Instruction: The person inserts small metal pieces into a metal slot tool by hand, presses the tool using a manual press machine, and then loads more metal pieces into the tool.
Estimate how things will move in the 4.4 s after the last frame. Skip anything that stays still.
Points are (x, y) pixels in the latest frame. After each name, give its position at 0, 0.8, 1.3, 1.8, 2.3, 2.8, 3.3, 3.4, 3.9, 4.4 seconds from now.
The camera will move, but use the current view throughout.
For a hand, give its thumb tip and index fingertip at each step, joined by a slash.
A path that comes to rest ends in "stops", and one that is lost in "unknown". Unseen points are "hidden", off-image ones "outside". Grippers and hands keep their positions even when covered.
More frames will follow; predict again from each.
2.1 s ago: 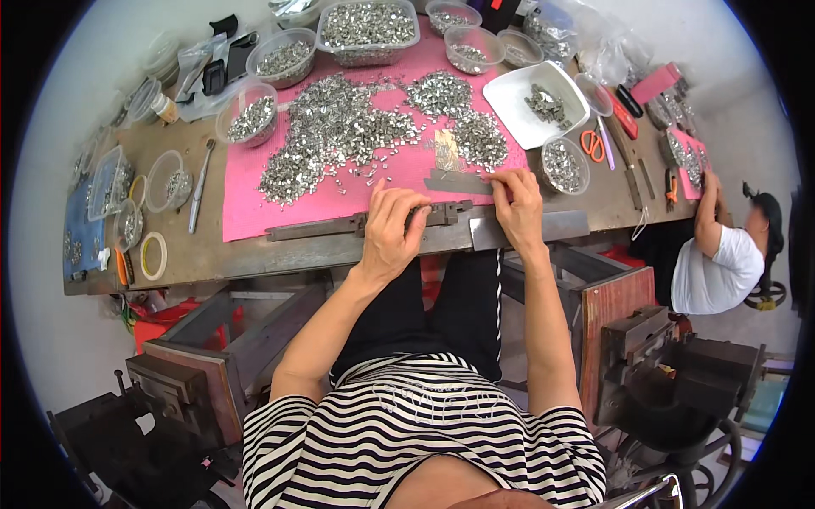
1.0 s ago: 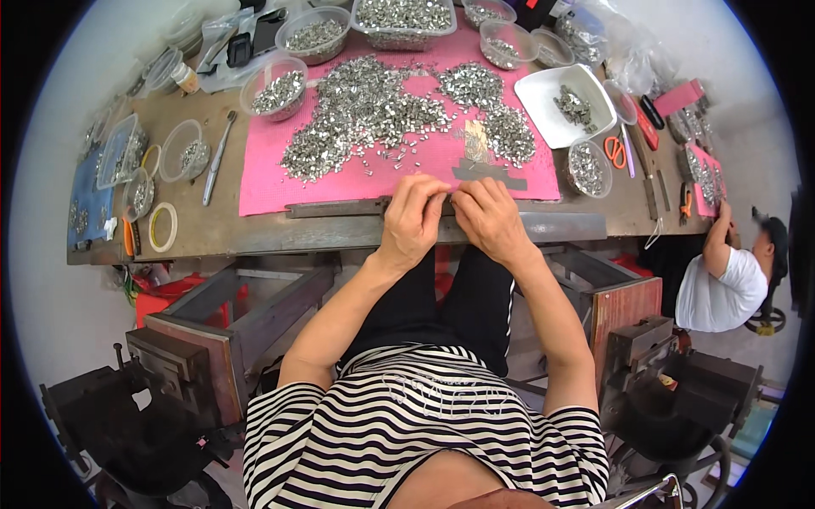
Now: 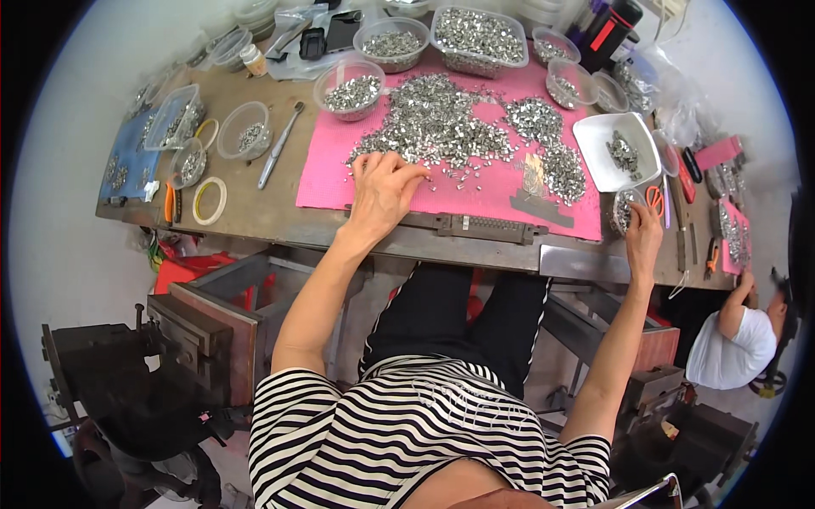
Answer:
dark metal slot tool with hinged bar: (461, 225) (461, 225) (461, 225) (483, 227) (464, 226) (465, 225) (455, 224) stops
left hand: (420, 180)/(425, 173) (431, 192)/(428, 189) (462, 221)/(464, 216) (465, 224)/(466, 215) (432, 191)/(433, 182) (430, 180)/(427, 176) (423, 184)/(421, 181) (419, 185)/(418, 182) (421, 187)/(414, 184) (414, 188)/(415, 185)
right hand: (634, 209)/(633, 203) (564, 219)/(563, 211) (559, 215)/(562, 212) (542, 224)/(546, 220) (521, 237)/(522, 227) (525, 248)/(523, 230) (455, 175)/(450, 167) (446, 171)/(444, 164) (488, 201)/(491, 198) (494, 201)/(496, 197)

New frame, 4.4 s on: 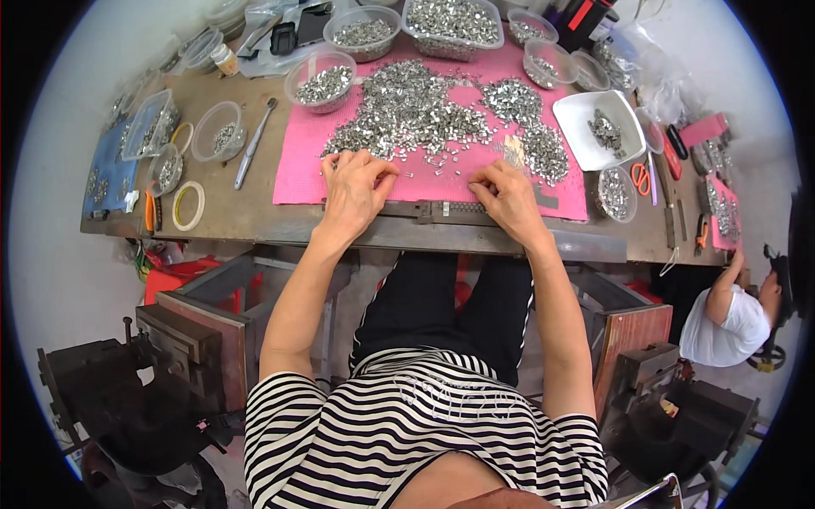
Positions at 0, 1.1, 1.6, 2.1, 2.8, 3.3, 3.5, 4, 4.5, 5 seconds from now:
dark metal slot tool with hinged bar: (441, 211) (457, 215) (454, 212) (437, 211) (430, 213) (430, 213) (430, 213) (469, 216) (438, 211) (427, 212)
left hand: (391, 177)/(392, 174) (450, 210)/(450, 203) (454, 226)/(453, 196) (420, 192)/(399, 155) (402, 170)/(401, 164) (396, 171)/(393, 166) (395, 170)/(392, 164) (460, 211)/(459, 205) (417, 177)/(418, 171) (401, 162)/(402, 154)
right hand: (474, 185)/(476, 181) (472, 212)/(473, 204) (473, 227)/(479, 198) (470, 201)/(472, 180) (421, 166)/(414, 160) (423, 168)/(419, 162) (417, 169)/(419, 162) (483, 205)/(490, 202) (474, 214)/(478, 208) (440, 180)/(435, 171)

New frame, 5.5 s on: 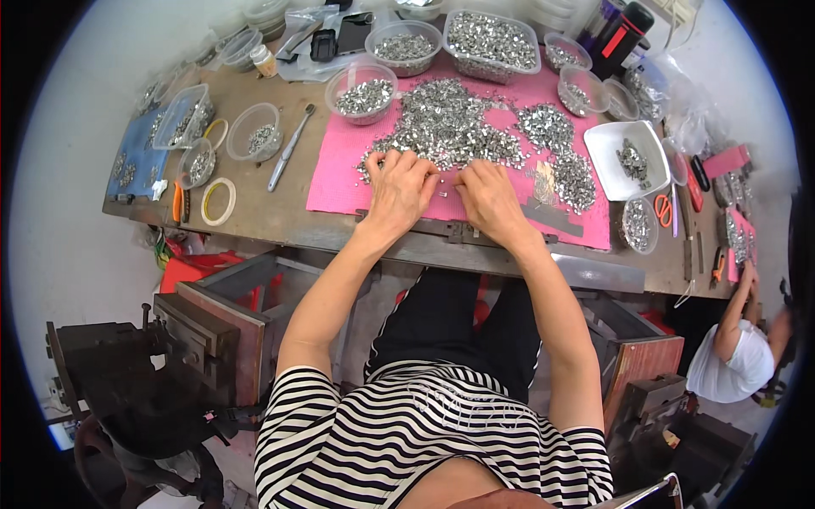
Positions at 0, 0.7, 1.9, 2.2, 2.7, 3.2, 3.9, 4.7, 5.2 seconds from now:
dark metal slot tool with hinged bar: (456, 232) (471, 232) (488, 238) (486, 242) (491, 237) stops
left hand: (435, 178)/(434, 173) (440, 186)/(440, 184) (458, 244)/(445, 230) (458, 249)/(446, 240) (468, 230)/(469, 207) (475, 227)/(475, 189) (471, 229)/(473, 200) (475, 197)/(468, 192) (475, 197)/(474, 190)
right hand: (459, 188)/(460, 183) (520, 235)/(519, 229) (529, 252)/(542, 236) (529, 256)/(544, 243) (531, 211)/(532, 194) (494, 178)/(490, 152) (505, 225)/(495, 204) (499, 199)/(502, 193) (504, 201)/(508, 196)

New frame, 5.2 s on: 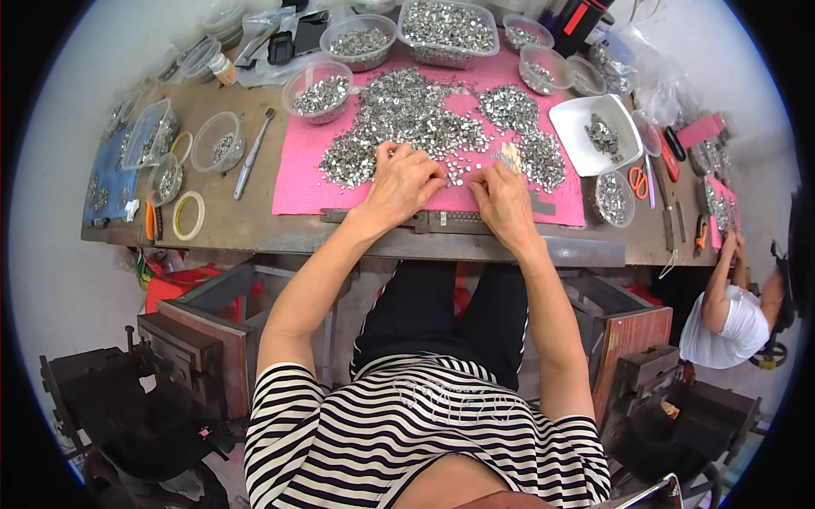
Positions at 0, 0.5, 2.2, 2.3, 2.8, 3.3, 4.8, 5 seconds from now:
dark metal slot tool with hinged bar: (443, 221) (443, 221) (457, 223) (461, 222) (441, 222) (441, 222) (466, 225) (444, 221)
left hand: (442, 184)/(440, 177) (444, 186)/(443, 182) (449, 219)/(452, 210) (454, 217)/(453, 209) (431, 179)/(433, 173) (428, 174)/(428, 169) (457, 210)/(456, 204) (443, 178)/(444, 173)
right hand: (472, 186)/(475, 181) (463, 184)/(466, 179) (469, 220)/(468, 210) (475, 215)/(476, 205) (480, 174)/(476, 161) (478, 170)/(482, 163) (476, 218)/(479, 209) (479, 214)/(478, 205)

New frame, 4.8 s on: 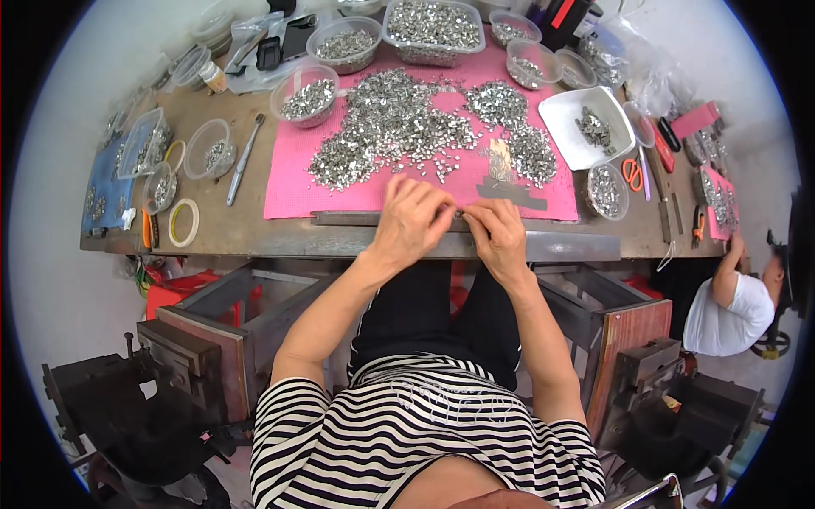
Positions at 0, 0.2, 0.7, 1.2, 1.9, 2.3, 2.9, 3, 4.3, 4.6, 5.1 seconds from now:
dark metal slot tool with hinged bar: (457, 223) (435, 220) (433, 221) (433, 221) (473, 222) (462, 222) (435, 219) (435, 219) (462, 221) (471, 220) (439, 218)
left hand: (448, 208)/(446, 202) (433, 176)/(433, 171) (432, 172)/(429, 168) (431, 178)/(428, 175) (466, 217)/(465, 209) (456, 215)/(454, 207) (444, 177)/(436, 171) (445, 179)/(436, 172) (453, 213)/(451, 207) (465, 212)/(462, 207) (414, 195)/(411, 191)
right hand: (468, 215)/(470, 207) (470, 211)/(468, 202) (460, 168)/(460, 163) (472, 181)/(472, 175) (483, 203)/(488, 196) (477, 216)/(479, 203) (469, 179)/(473, 178) (480, 194)/(482, 194) (489, 214)/(493, 209) (489, 214)/(491, 207) (482, 210)/(487, 203)

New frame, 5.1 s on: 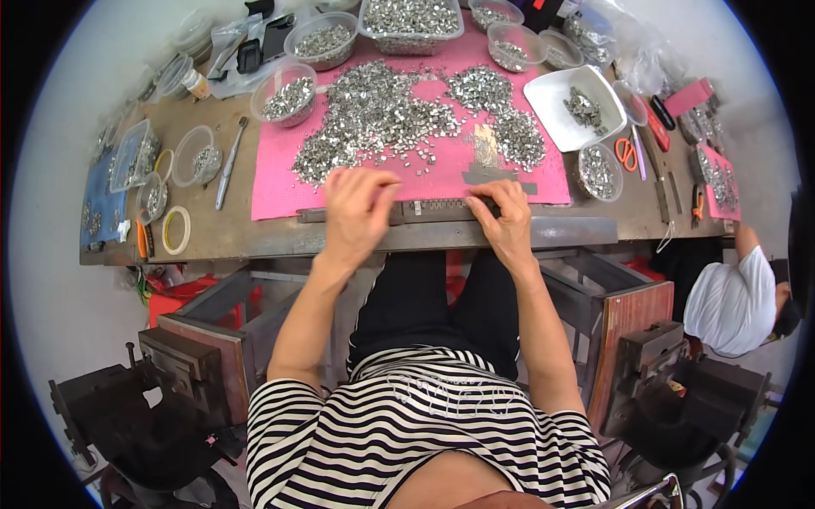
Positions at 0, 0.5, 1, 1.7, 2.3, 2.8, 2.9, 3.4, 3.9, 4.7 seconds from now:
dark metal slot tool with hinged bar: (425, 210) (423, 211) (475, 212) (458, 215) (431, 215) (431, 215) (431, 215) (431, 215) (431, 215) (445, 212)
left hand: (397, 188)/(393, 184) (329, 231)/(322, 208) (458, 220)/(462, 190) (449, 224)/(454, 202) (424, 206)/(423, 189) (377, 183)/(378, 177) (379, 182)/(379, 177) (380, 181)/(378, 177) (414, 212)/(412, 206) (418, 223)/(415, 204)
right hand: (469, 199)/(474, 191) (500, 193)/(503, 186) (504, 211)/(513, 192) (507, 124)/(508, 119) (502, 115)/(503, 114) (458, 185)/(463, 176) (458, 183)/(463, 176) (467, 182)/(472, 177) (468, 180)/(470, 173) (480, 210)/(481, 204)

